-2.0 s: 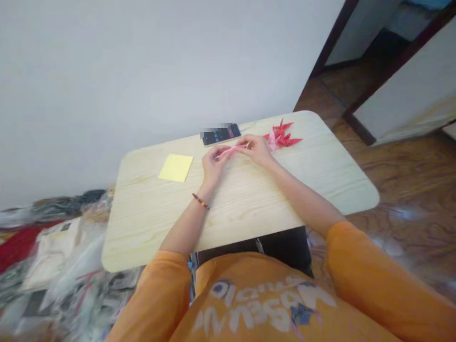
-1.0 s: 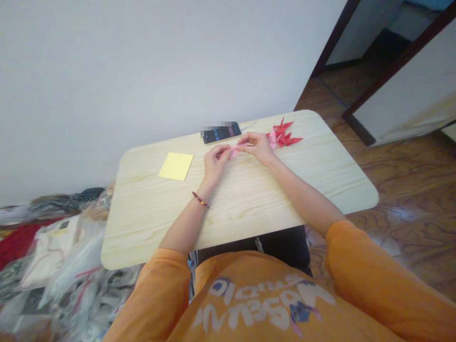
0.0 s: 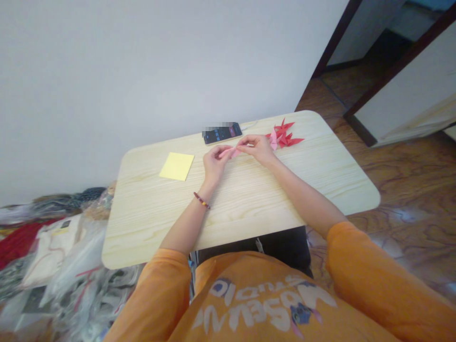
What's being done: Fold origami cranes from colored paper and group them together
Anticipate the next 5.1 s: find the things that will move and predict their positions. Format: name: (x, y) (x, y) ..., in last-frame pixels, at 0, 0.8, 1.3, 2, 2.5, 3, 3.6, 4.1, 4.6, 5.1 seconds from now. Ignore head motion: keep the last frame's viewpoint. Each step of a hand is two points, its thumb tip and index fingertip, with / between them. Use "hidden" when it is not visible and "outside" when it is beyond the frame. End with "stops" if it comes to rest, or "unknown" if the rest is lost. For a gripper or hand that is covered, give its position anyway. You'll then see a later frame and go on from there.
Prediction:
left hand: (234, 149)/(233, 150) (232, 149)/(229, 149) (232, 149)/(227, 151) (234, 151)/(227, 152) (235, 153)/(229, 153) (231, 155)/(223, 154) (236, 157)/(232, 157) (236, 156)/(226, 160) (233, 153)/(229, 147) (236, 154)/(232, 154)

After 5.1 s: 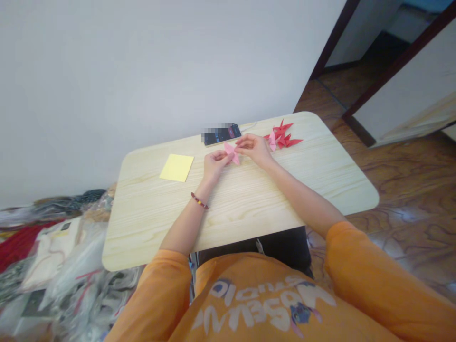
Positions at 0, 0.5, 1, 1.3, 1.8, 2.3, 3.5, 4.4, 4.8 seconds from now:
left hand: (236, 155)/(231, 155) (234, 154)/(231, 151) (234, 152)/(232, 151) (234, 152)/(232, 152) (230, 149)/(231, 151) stops
right hand: (233, 151)/(238, 144) (234, 150)/(234, 148) stops

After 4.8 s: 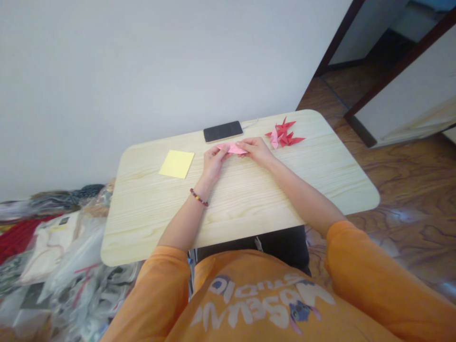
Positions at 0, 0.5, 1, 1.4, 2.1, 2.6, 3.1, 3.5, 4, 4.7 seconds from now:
pink origami paper crane: (233, 149) (232, 149) (232, 151) (234, 151) (232, 151) (230, 149) (229, 147) (226, 147) (216, 145) (217, 144)
left hand: (230, 144)/(230, 146) (230, 146)/(229, 147) (233, 151)/(232, 151) (231, 151)/(233, 150) (233, 150)/(232, 150) (232, 149)/(231, 149) (231, 148)/(226, 144) (231, 148)/(227, 142) (216, 145)/(213, 140) (216, 145)/(213, 141)
right hand: (235, 143)/(236, 148) (234, 146)/(235, 149) (232, 151)/(237, 152) (236, 148)/(240, 151) (234, 149)/(239, 150) (234, 148)/(237, 147) (235, 147)/(232, 143) (233, 148)/(231, 144) (238, 146)/(230, 132) (233, 141)/(225, 134)

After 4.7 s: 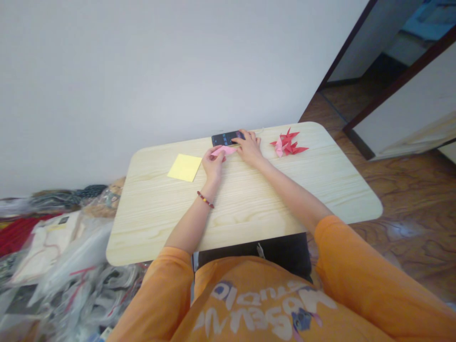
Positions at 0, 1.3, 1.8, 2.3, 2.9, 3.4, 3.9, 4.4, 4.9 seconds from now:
pink origami paper crane: (225, 150) (236, 153) (235, 152) (237, 152) stops
left hand: (224, 151)/(221, 147) (239, 155)/(232, 152) (239, 154)/(234, 148) (239, 152)/(235, 150) (239, 152)/(237, 151) stops
right hand: (239, 147)/(232, 141) (239, 154)/(236, 149) (239, 154)/(238, 152) (241, 152)/(241, 149) (242, 151)/(243, 150) stops

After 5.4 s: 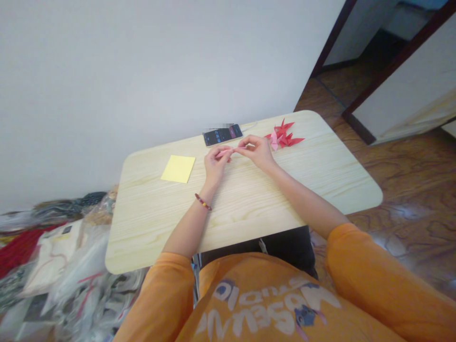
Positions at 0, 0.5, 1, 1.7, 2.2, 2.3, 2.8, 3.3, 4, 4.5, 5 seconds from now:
left hand: (233, 149)/(231, 150) (234, 150)/(231, 150) (234, 149)/(231, 149) (232, 150)/(228, 151) (229, 149)/(226, 149) (229, 149)/(226, 149) (231, 149)/(226, 151) (232, 150)/(229, 152) (235, 153)/(233, 155) (233, 153)/(228, 155) (224, 147)/(218, 153)
right hand: (233, 150)/(240, 148) (233, 149)/(240, 148) (234, 149)/(239, 149) (236, 147)/(239, 146) (237, 146)/(241, 145) (237, 146)/(241, 145) (237, 148)/(241, 147) (236, 149)/(239, 148) (235, 152)/(239, 152) (236, 149)/(240, 150) (245, 143)/(249, 143)

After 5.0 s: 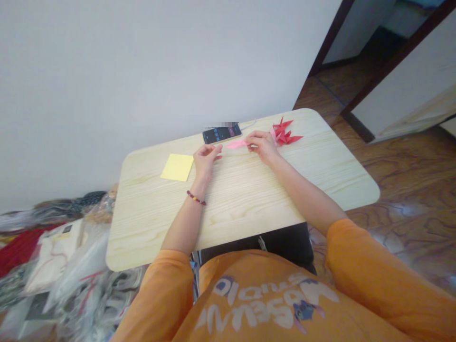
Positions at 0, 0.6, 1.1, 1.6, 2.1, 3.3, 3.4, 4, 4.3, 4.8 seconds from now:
pink origami paper crane: (237, 145) (227, 149) (228, 150) (229, 146) (230, 151) (229, 151) (229, 151) (229, 148) (231, 147) (230, 145)
left hand: (223, 146)/(217, 151) (230, 149)/(226, 148) (233, 150)/(230, 150) (235, 151)/(230, 146) (233, 152)/(227, 148) (229, 152)/(228, 146) (229, 151)/(228, 147) (231, 151)/(227, 147) (234, 153)/(230, 149) (233, 150)/(229, 145)
right hand: (244, 141)/(247, 141) (233, 148)/(234, 146) (233, 150)/(235, 150) (232, 149)/(236, 148) (230, 152)/(235, 151) (233, 156)/(231, 154) (232, 156)/(231, 156) (231, 151)/(233, 149) stops

